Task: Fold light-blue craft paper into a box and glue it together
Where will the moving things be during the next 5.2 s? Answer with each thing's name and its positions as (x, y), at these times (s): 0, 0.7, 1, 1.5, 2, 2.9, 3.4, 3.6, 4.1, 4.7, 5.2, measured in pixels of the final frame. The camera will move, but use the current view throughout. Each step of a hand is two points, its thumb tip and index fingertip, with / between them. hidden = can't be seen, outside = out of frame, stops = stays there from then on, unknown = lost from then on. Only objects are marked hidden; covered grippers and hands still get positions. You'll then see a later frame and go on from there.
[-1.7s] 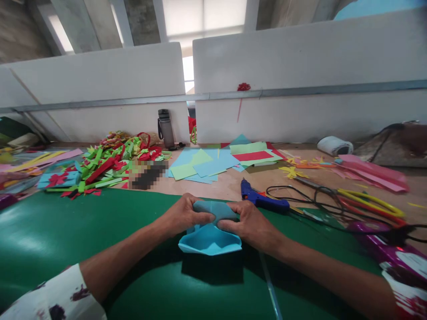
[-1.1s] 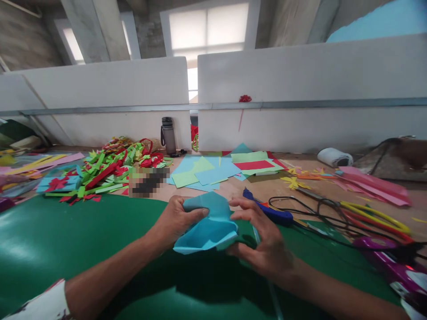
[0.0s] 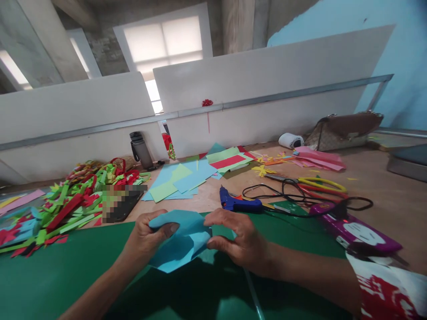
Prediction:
left hand: (178, 223)/(167, 235) (184, 223)/(175, 234) (185, 227)/(179, 236) (186, 233)/(178, 244) (182, 222)/(181, 227) (180, 219)/(175, 227) (186, 226)/(179, 231) (187, 226)/(180, 228) (188, 226)/(180, 229) (188, 226)/(183, 227) (190, 227)/(187, 229)
right hand: (208, 245)/(204, 230) (203, 253)/(197, 230) (202, 243)/(205, 241) (198, 246)/(203, 239) (196, 248)/(195, 242) (192, 262)/(186, 264) (208, 258)/(198, 268) (199, 250)/(192, 258) (187, 241)/(190, 247) (196, 238)/(204, 248) (189, 235)/(198, 242)

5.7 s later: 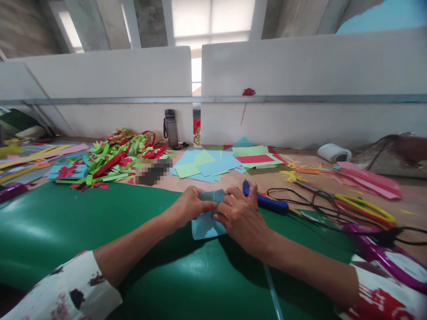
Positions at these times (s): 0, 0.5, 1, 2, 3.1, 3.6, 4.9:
light-blue folded paper box: (208, 216) (210, 216) (211, 209) (212, 201) (221, 214) (214, 211) (213, 207)
left hand: (221, 207)/(212, 210) (221, 213)/(213, 212) (210, 211)/(209, 202) (210, 203)/(207, 196) (209, 198)/(210, 193) (205, 216)/(204, 218) (194, 225)/(199, 230)
right hand: (214, 213)/(218, 214) (215, 210)/(224, 214) (234, 193)/(234, 201) (239, 206)/(237, 208) (236, 209)/(242, 214) (233, 210)/(233, 203) (234, 224)/(232, 232)

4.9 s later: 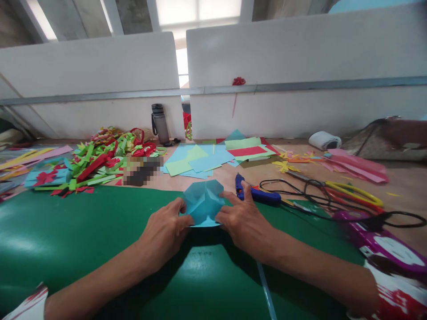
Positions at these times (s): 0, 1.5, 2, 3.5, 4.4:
left hand: (184, 225)/(190, 229) (190, 222)/(190, 230) (191, 218)/(189, 229) (191, 222)/(194, 226) (187, 221)/(188, 198)
right hand: (226, 221)/(224, 229) (228, 217)/(224, 223) (233, 221)/(228, 202) (226, 226)/(215, 197) (224, 221)/(218, 204)

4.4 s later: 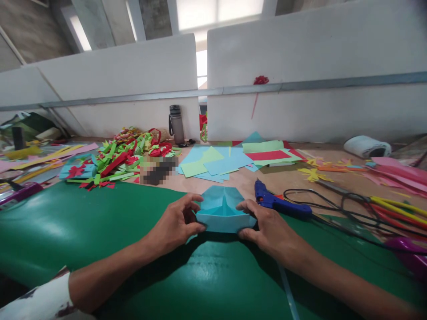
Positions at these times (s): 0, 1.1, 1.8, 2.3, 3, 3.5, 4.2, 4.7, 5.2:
left hand: (202, 228)/(204, 203) (205, 233)/(208, 220) (207, 229)/(206, 226) (208, 228)/(207, 226) (209, 224)/(208, 224) (210, 219)/(207, 223) (209, 216)/(208, 218) (206, 214)/(200, 220) (205, 219)/(198, 222)
right hand: (243, 231)/(236, 212) (218, 231)/(219, 237) (224, 231)/(213, 236) (217, 227)/(213, 232) (226, 225)/(212, 227) (225, 221)/(215, 216) (222, 222)/(213, 220) (266, 227)/(252, 215) (248, 231)/(252, 235)

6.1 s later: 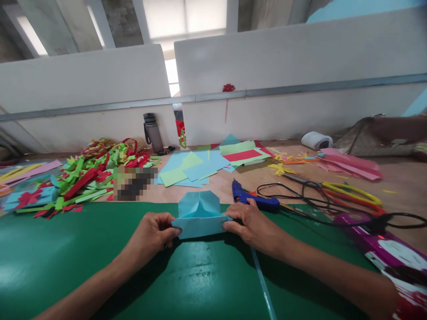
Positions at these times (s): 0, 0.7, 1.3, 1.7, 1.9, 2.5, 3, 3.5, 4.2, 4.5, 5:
left hand: (182, 229)/(177, 234) (181, 229)/(179, 231) (180, 231)/(177, 236) (180, 231)/(176, 238) (179, 231)/(175, 239) (178, 233)/(170, 241) (180, 234)/(171, 239) stops
right hand: (224, 224)/(234, 235) (224, 224)/(230, 236) (224, 227)/(221, 234) (224, 224)/(225, 236) (223, 225)/(226, 236) (222, 225)/(234, 233) (220, 227)/(232, 232) stops

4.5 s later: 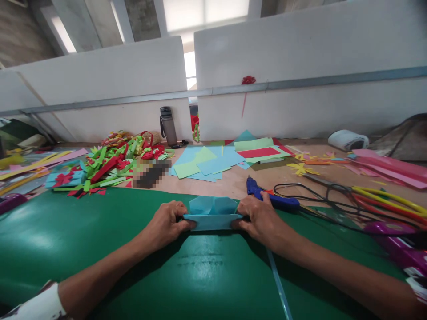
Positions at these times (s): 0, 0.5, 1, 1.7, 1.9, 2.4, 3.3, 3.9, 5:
light-blue folded paper box: (213, 214) (212, 213) (218, 215) (225, 213) (224, 214) (224, 214) (224, 213) (223, 213) (224, 217)
left hand: (193, 223)/(186, 231) (197, 223)/(188, 229) (200, 224)/(191, 229) (207, 223)/(199, 227) (210, 222)/(200, 228) (211, 220)/(205, 227) (216, 217)/(212, 221) (216, 213)/(214, 214) (226, 223)/(222, 214)
right hand: (235, 221)/(247, 227) (235, 221)/(246, 226) (240, 226)/(251, 231) (247, 231)/(261, 232) (244, 227)/(259, 229) (244, 225)/(258, 229) (234, 218)/(234, 220) (233, 215)/(234, 220) (232, 217)/(228, 217)

